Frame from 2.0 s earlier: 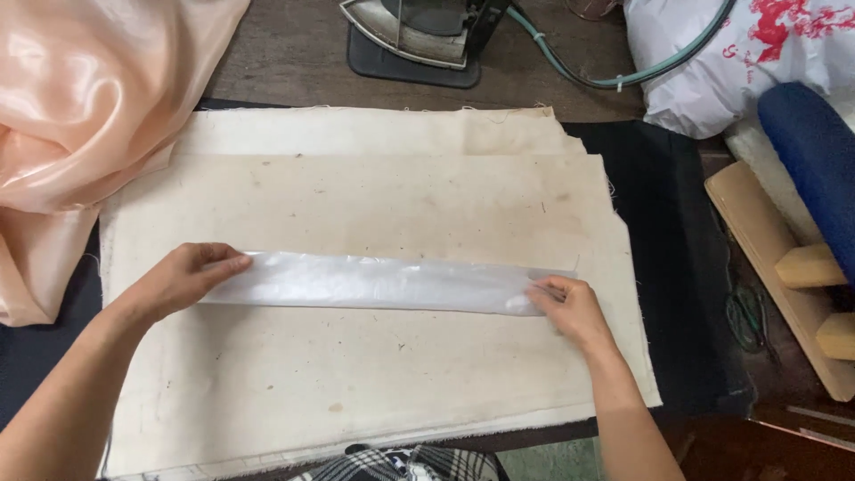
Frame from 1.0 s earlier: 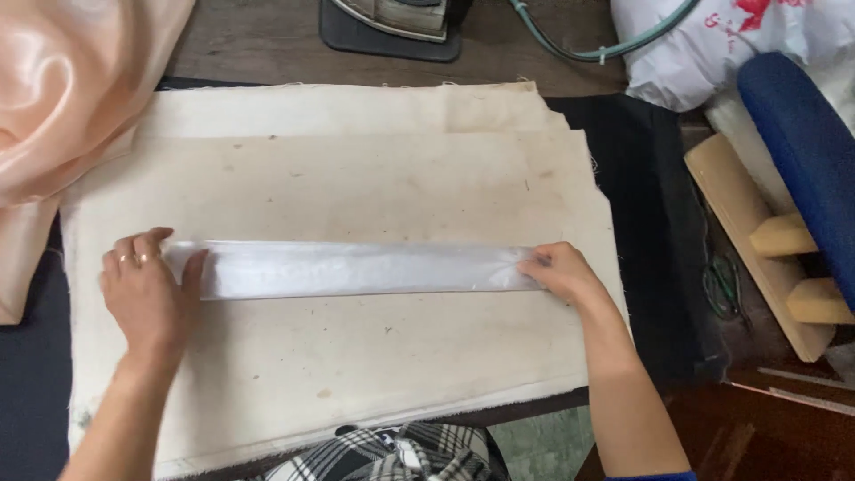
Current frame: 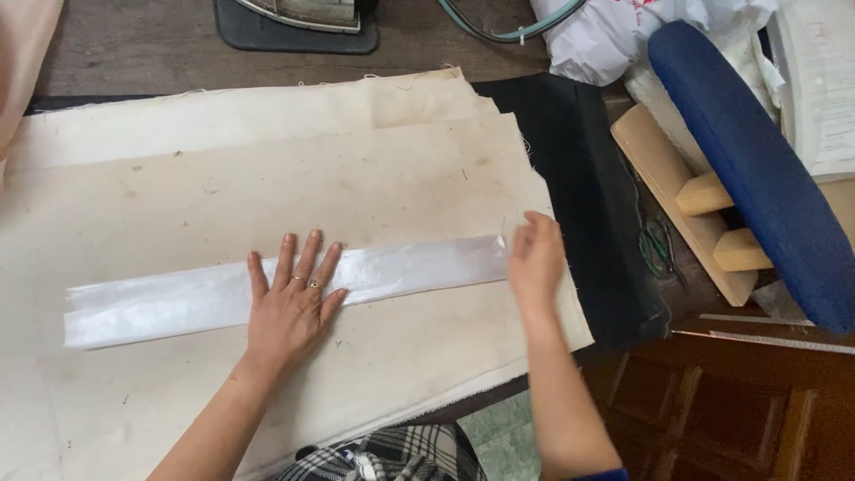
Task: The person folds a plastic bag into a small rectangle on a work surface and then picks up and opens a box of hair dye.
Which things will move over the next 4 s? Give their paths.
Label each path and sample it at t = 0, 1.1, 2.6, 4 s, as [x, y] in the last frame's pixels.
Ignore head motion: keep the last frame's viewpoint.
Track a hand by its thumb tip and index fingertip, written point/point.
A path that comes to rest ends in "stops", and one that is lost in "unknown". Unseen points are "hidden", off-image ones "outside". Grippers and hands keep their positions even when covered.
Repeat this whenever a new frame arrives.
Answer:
white translucent plastic bag: [291, 286] [290, 289] [309, 286] [293, 285]
left hand: [345, 289]/[338, 247] [346, 289]/[338, 248] [284, 280]/[279, 240] [299, 278]/[292, 237]
right hand: [524, 234]/[527, 216] [485, 249]/[509, 225] [328, 267]/[333, 226] [475, 245]/[495, 217]

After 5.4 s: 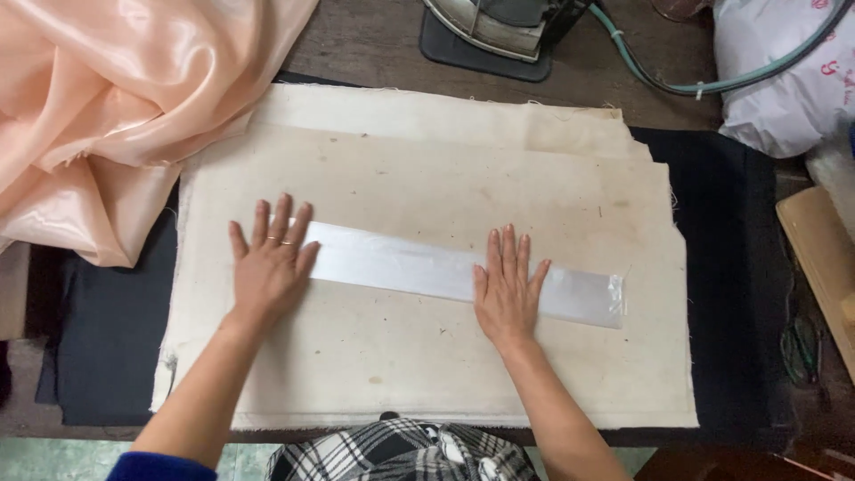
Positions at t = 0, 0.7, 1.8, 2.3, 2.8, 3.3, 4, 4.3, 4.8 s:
white translucent plastic bag: [436, 273] [440, 270] [502, 288] [509, 292] [515, 296] [508, 304] [510, 303] [516, 298] [519, 295]
left hand: [317, 244]/[308, 206] [304, 246]/[274, 218] [488, 282]/[481, 292] [522, 223]/[502, 250] [485, 299]/[463, 305] [462, 311]/[446, 314] [455, 334]/[472, 276] [505, 352]/[522, 304] [497, 353]/[515, 309]
right hand: [479, 266]/[494, 234] [436, 294]/[455, 252] [459, 301]/[447, 292] [487, 301]/[469, 289] [564, 274]/[553, 282] [569, 285]/[566, 288] [572, 292]/[583, 294] [568, 292]/[588, 289] [487, 309]/[492, 268]

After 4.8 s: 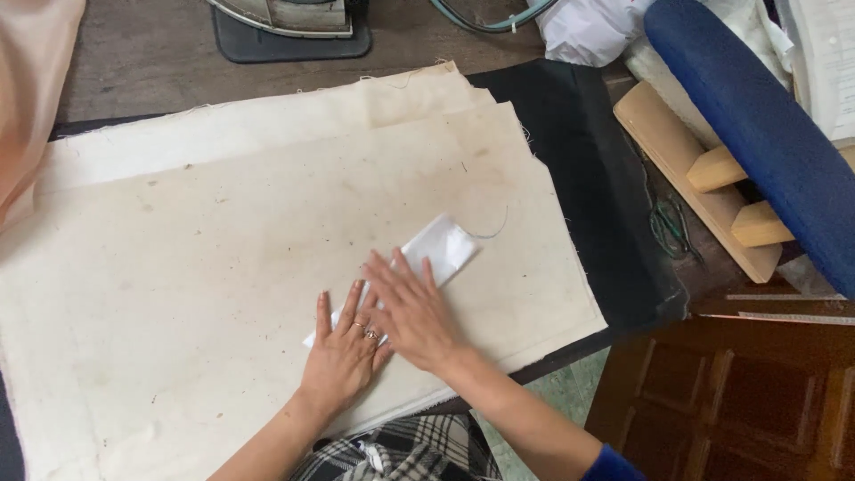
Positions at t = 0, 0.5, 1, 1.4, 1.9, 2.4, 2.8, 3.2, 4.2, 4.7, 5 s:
white translucent plastic bag: [397, 283] [389, 289] [388, 300] [341, 270] [242, 236] [246, 240] [265, 239] [280, 273] stops
left hand: [397, 347]/[397, 298] [391, 346]/[389, 301] [319, 355]/[310, 341] [256, 300]/[244, 299] [252, 325]/[250, 324] [266, 329]/[260, 324] [267, 330]/[261, 322] [276, 347]/[269, 344] [271, 256]/[275, 215] [282, 244]/[297, 208] [281, 245]/[292, 206]
right hand: [365, 311]/[361, 267] [427, 250]/[434, 212] [438, 254]/[455, 240] [410, 232]/[423, 217] [313, 313]/[312, 311] [296, 325]/[300, 319] [304, 324]/[309, 327] [343, 290]/[348, 296] [285, 265]/[279, 231] [294, 330]/[265, 302] [318, 394]/[281, 381]

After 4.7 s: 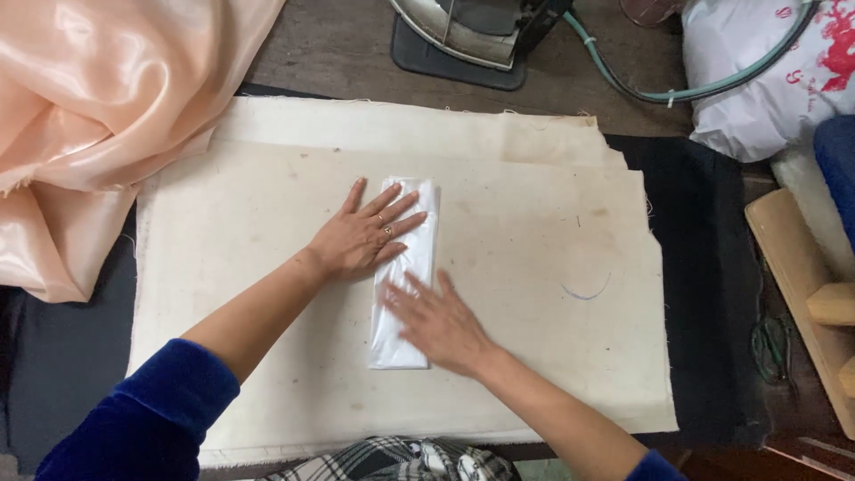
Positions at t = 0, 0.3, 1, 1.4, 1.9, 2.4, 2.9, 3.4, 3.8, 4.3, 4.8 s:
white translucent plastic bag: [403, 273] [403, 273] [404, 273] [403, 272] [401, 268] [398, 259] [396, 263] [400, 271] [400, 272] [416, 216] [403, 219]
left hand: [405, 247]/[425, 217] [403, 248]/[425, 216] [367, 306]/[391, 302] [411, 364]/[430, 321] [415, 413]/[437, 357] [414, 408]/[439, 353] [406, 409]/[441, 368] [356, 291]/[379, 286] [377, 288]/[380, 283] [387, 235]/[381, 242] [387, 242]/[375, 242]
right hand: [393, 330]/[376, 296] [405, 401]/[376, 376] [433, 288]/[410, 282] [421, 276]/[400, 258] [373, 347]/[342, 317] [369, 273]/[355, 230] [404, 178]/[400, 143] [434, 309]/[415, 298] [428, 306]/[409, 294] [419, 240]/[419, 233] [417, 232]/[426, 234]

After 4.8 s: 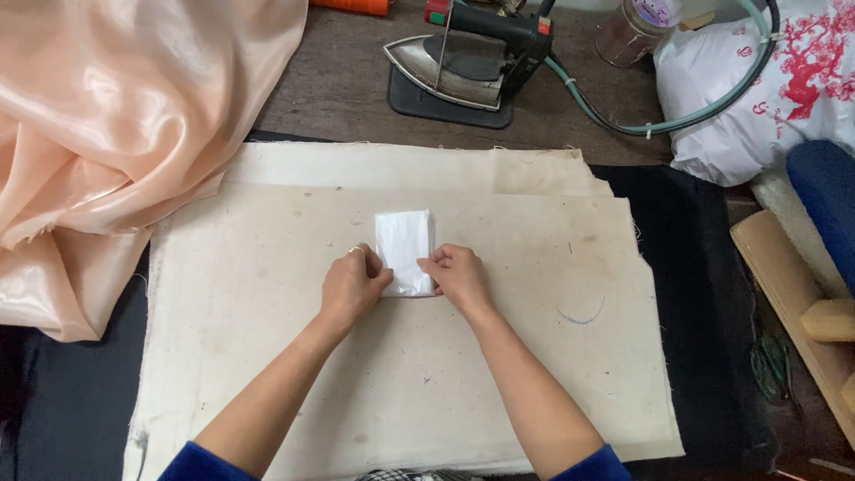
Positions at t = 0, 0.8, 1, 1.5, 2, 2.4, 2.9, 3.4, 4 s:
white translucent plastic bag: [405, 253] [408, 254] [405, 254] [410, 253] [410, 306] [407, 315] [401, 310] stops
left hand: [390, 275]/[379, 276] [429, 280]/[417, 238] [391, 245]/[355, 216] [416, 256]/[405, 243] [387, 318]/[401, 309] [398, 346]/[391, 337] [390, 317]/[383, 317] [380, 332]/[387, 321] [385, 334]/[391, 324]
right hand: [419, 264]/[427, 266] [422, 267]/[432, 266] [425, 268]/[433, 265] [427, 262]/[447, 249] [433, 318]/[401, 305] [419, 355]/[415, 343] [421, 316]/[432, 333] [417, 315]/[432, 331] [415, 338]/[410, 321]

